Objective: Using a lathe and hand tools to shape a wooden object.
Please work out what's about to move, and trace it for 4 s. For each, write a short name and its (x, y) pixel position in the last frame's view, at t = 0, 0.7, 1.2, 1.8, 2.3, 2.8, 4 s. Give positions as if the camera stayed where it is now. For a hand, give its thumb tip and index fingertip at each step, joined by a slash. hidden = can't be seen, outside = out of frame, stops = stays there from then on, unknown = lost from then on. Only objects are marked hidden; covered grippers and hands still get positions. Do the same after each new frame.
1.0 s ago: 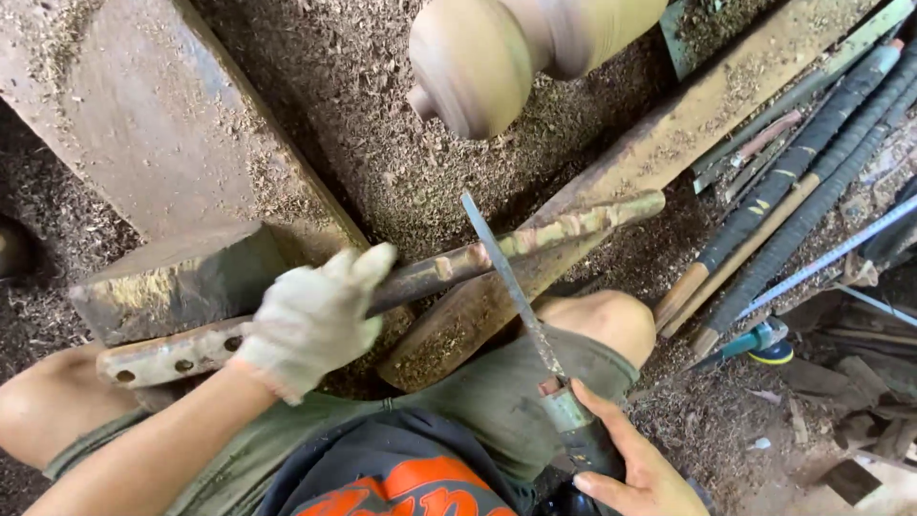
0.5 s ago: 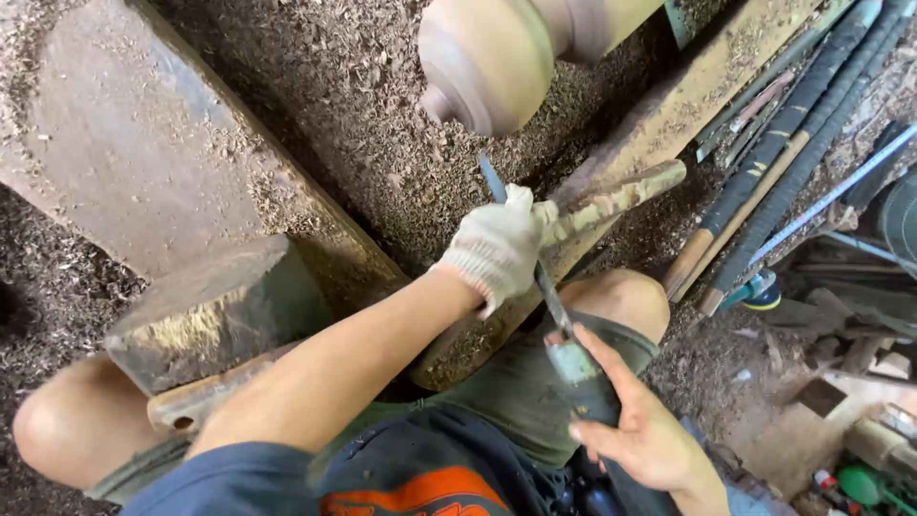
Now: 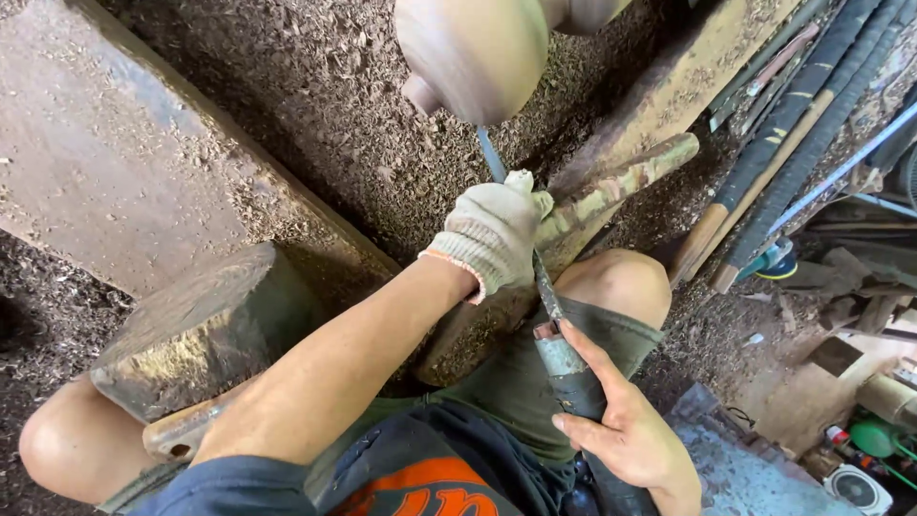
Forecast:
long turning chisel with black-wrapped handle: (555, 318) (560, 309) (561, 308) (563, 306) (555, 315) (557, 307) (561, 290)
left hand: (523, 251)/(532, 216) (521, 259)/(517, 228) (523, 257)/(520, 228) (523, 256)/(519, 229) (523, 260)/(522, 222) (523, 252)/(524, 215) (520, 259)/(506, 219)
right hand: (556, 426)/(559, 321) (578, 417)/(572, 324) (577, 416)/(574, 319) (579, 414)/(572, 316) (555, 424)/(561, 336) (561, 419)/(566, 329) (597, 395)/(580, 309)

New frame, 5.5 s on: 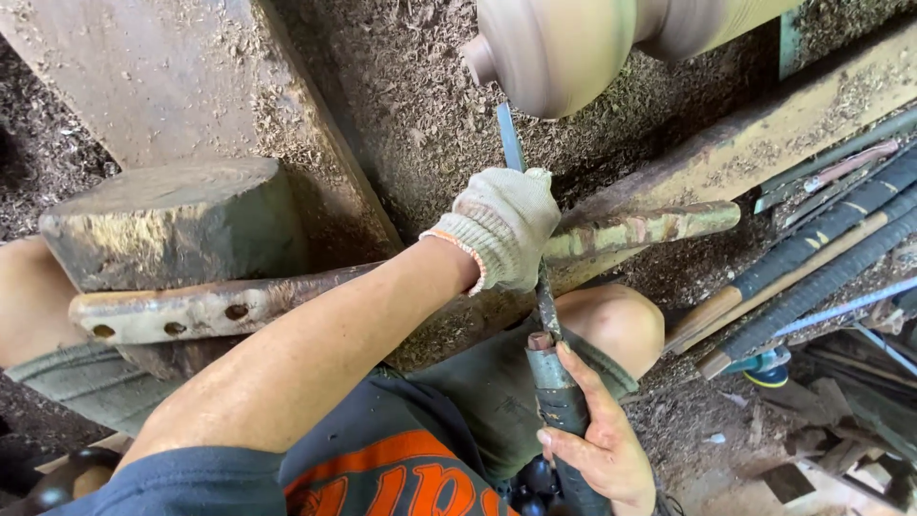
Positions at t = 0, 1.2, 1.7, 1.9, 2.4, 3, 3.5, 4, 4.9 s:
long turning chisel with black-wrapped handle: (550, 321) (542, 334) (532, 341) (536, 347) (576, 341) (567, 340) (557, 345) (566, 342) (569, 340)
wooden tool rest bar with holes: (394, 275) (394, 275) (394, 275) (402, 268) (417, 281) stops
left hand: (519, 272)/(519, 229) (522, 272)/(533, 234) (524, 271)/(546, 234) (539, 251)/(564, 211) (559, 259)/(551, 221) (542, 276)/(554, 232) (541, 281)/(554, 236) (543, 282)/(541, 242) (541, 281)/(544, 243)
right hand: (542, 440)/(559, 351) (512, 452)/(535, 368) (492, 452)/(524, 369) (509, 472)/(555, 376) (577, 470)/(592, 371) (556, 456)/(565, 373) (529, 459)/(549, 376) (552, 463)/(565, 379) (554, 460)/(562, 377)

